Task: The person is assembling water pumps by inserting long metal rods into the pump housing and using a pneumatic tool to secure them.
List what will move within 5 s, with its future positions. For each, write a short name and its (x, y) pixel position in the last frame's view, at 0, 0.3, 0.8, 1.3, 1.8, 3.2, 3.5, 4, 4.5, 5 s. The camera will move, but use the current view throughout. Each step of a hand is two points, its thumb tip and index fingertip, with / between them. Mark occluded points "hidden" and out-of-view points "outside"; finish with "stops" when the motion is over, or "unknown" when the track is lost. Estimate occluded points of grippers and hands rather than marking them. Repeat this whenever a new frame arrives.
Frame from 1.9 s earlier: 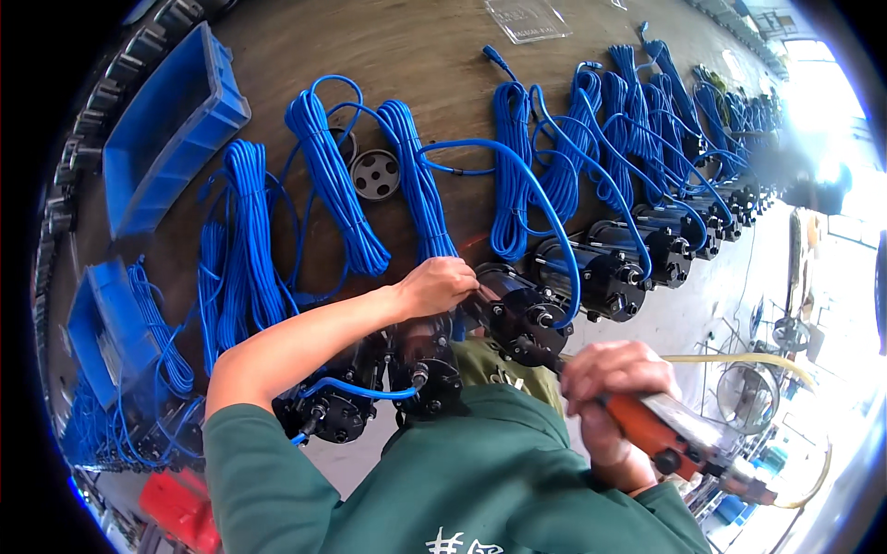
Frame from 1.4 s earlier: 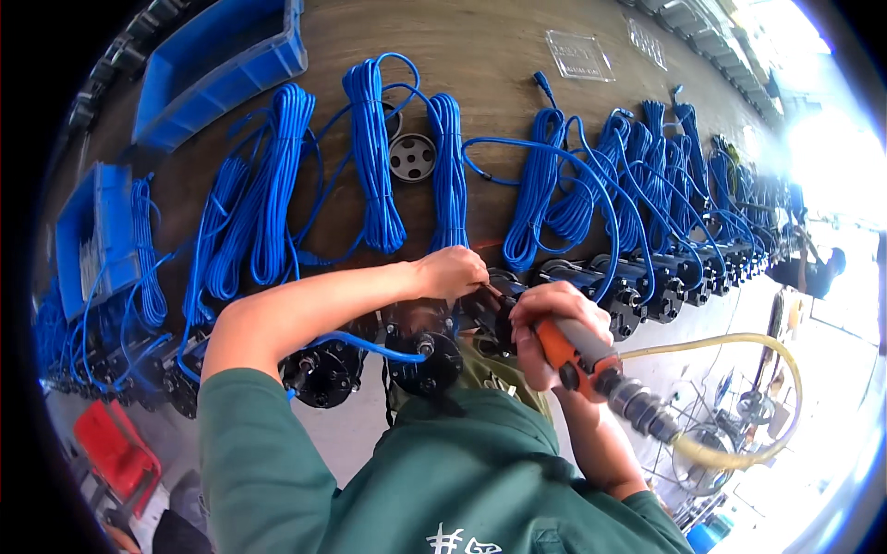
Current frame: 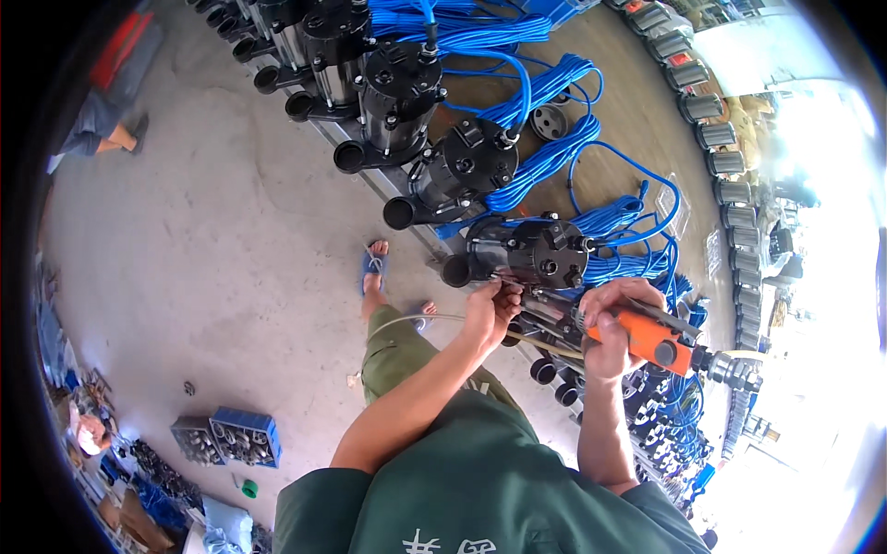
orange pneumatic wrench with air hose: (646, 337) (634, 327) (643, 273) (604, 246) (684, 308) (664, 362) (667, 371) (639, 343) (672, 355) (638, 320)
black and steel water pump with blue cable: (524, 253) (524, 253) (520, 253) (502, 254) (519, 245) (527, 250) (530, 257) stops
left hand: (497, 279)/(508, 280) (493, 278)/(505, 283) (516, 289)/(497, 223) (500, 278)/(493, 217) (503, 272)/(486, 224) (501, 285)/(481, 259) (510, 302)/(508, 297) (509, 298)/(511, 292) stops
right hand: (600, 315)/(627, 288) (587, 304)/(605, 291) (581, 246)/(592, 218) (559, 237)/(569, 210) (652, 285)/(668, 272) (635, 331)/(643, 323) (645, 342)/(655, 333) (608, 328)/(620, 318) (646, 347)/(658, 328) (608, 321)/(613, 313)

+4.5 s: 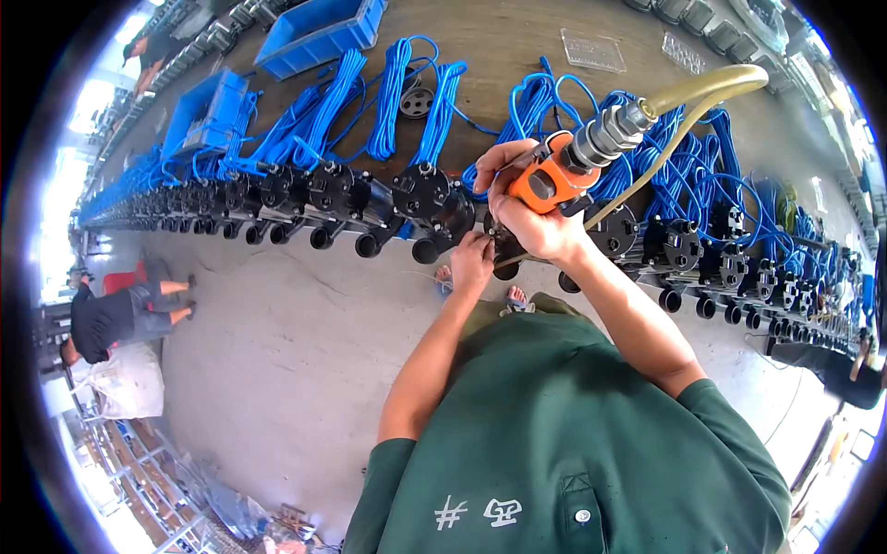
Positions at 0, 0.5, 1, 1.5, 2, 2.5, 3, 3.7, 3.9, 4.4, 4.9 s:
orange pneumatic wrench with air hose: (549, 177) (500, 179) (483, 155) (622, 165) (736, 250) (672, 209) (623, 190) (649, 181) (629, 190) (630, 182) (663, 126)
left hand: (491, 241)/(490, 237) (493, 238)/(493, 234) (491, 229)/(489, 227) (490, 245)/(481, 236) (510, 193)/(524, 195) (522, 212)/(537, 220) (533, 218)/(537, 222) (538, 217)/(539, 224) (539, 218)/(538, 223) (548, 218)/(549, 222) (546, 224)/(545, 223)
right hand: (501, 195)/(487, 173) (475, 203)/(464, 196) (458, 190)/(451, 177) (559, 169)/(554, 142) (706, 222)/(721, 209) (625, 187)/(650, 176) (584, 171)/(604, 160) (599, 168)/(636, 156) (586, 172)/(614, 161) (591, 173)/(622, 155) (655, 144)/(697, 106)

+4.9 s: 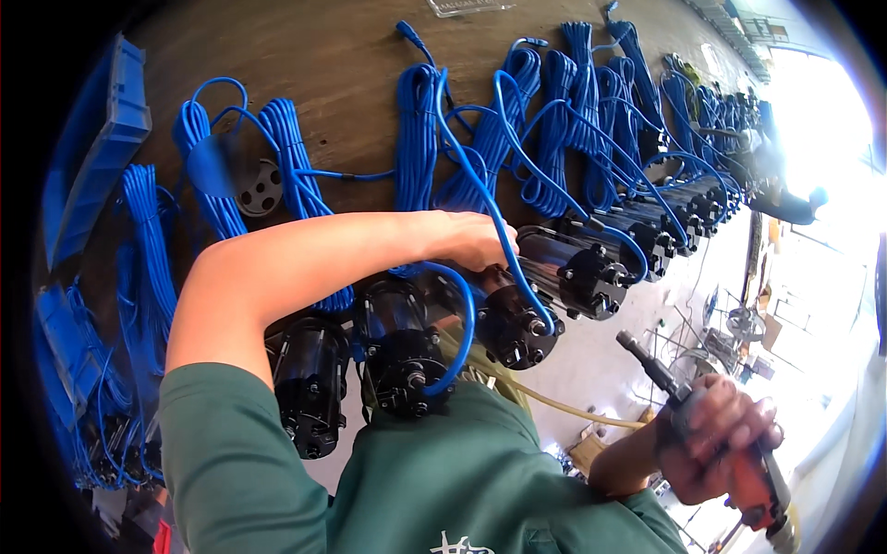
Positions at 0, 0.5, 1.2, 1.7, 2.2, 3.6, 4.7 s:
orange pneumatic wrench with air hose: (735, 464) (690, 358) (652, 323) (622, 327) (629, 349) (682, 450) (567, 329)
left hand: (492, 270)/(488, 266) (484, 270)/(485, 274) (484, 265)/(485, 263) (590, 362)/(578, 294) (754, 433)/(744, 407) (461, 314)/(445, 283) (454, 304)/(448, 289)
right hand: (722, 445)/(767, 416) (637, 337)/(661, 282) (598, 304)/(627, 252) (571, 303)/(588, 256) (576, 331)/(599, 293) (620, 421)/(650, 416) (498, 332)/(485, 313)

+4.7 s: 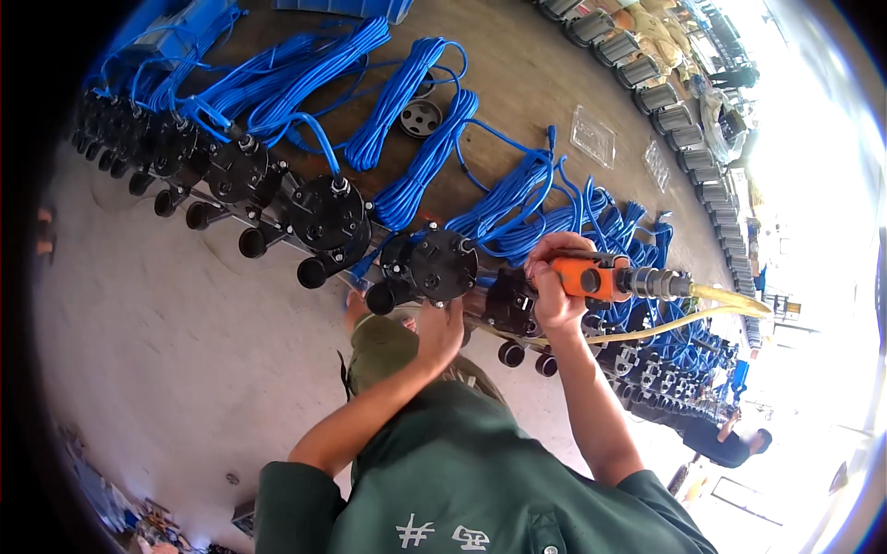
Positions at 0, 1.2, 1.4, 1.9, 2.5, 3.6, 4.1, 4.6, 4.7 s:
orange pneumatic wrench with air hose: (588, 277) (629, 370) (613, 345) (613, 346) (625, 284) (558, 300) (584, 308) (583, 247) (646, 308)
black and steel water pump with blue cable: (507, 303) (507, 303) (507, 303) (505, 298) (485, 290) (487, 301) (501, 290) (511, 283) (515, 288)
left hand: (460, 298)/(458, 290) (484, 312)/(492, 305) (483, 313)/(495, 311) (500, 320)/(453, 291) (479, 314)/(454, 268) (499, 314)/(458, 263) stops
right hand: (539, 261)/(544, 235) (589, 358)/(604, 321) (564, 334)/(575, 317) (571, 338)/(577, 319) (591, 281)/(603, 260) (506, 305)/(505, 279) (535, 309)/(536, 262) (544, 246)/(550, 221) (594, 300)/(605, 257)

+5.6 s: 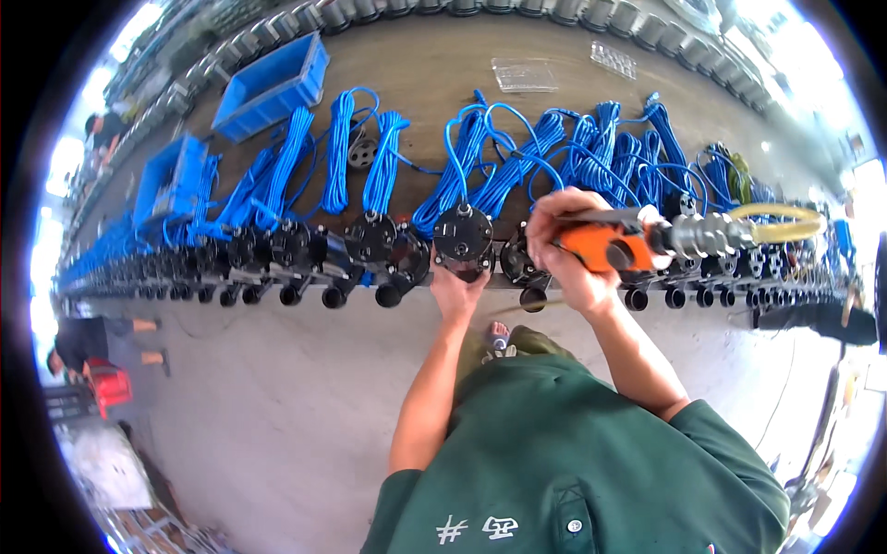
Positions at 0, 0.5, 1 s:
orange pneumatic wrench with air hose: (607, 245) (674, 319) (694, 343)
black and steel water pump with blue cable: (463, 241) (456, 191) (455, 192)
left hand: (486, 268)/(437, 242) (486, 198)/(440, 187) (469, 196)/(451, 185)
right hand: (545, 250)/(542, 201) (625, 307)/(640, 263) (650, 332)/(671, 295)

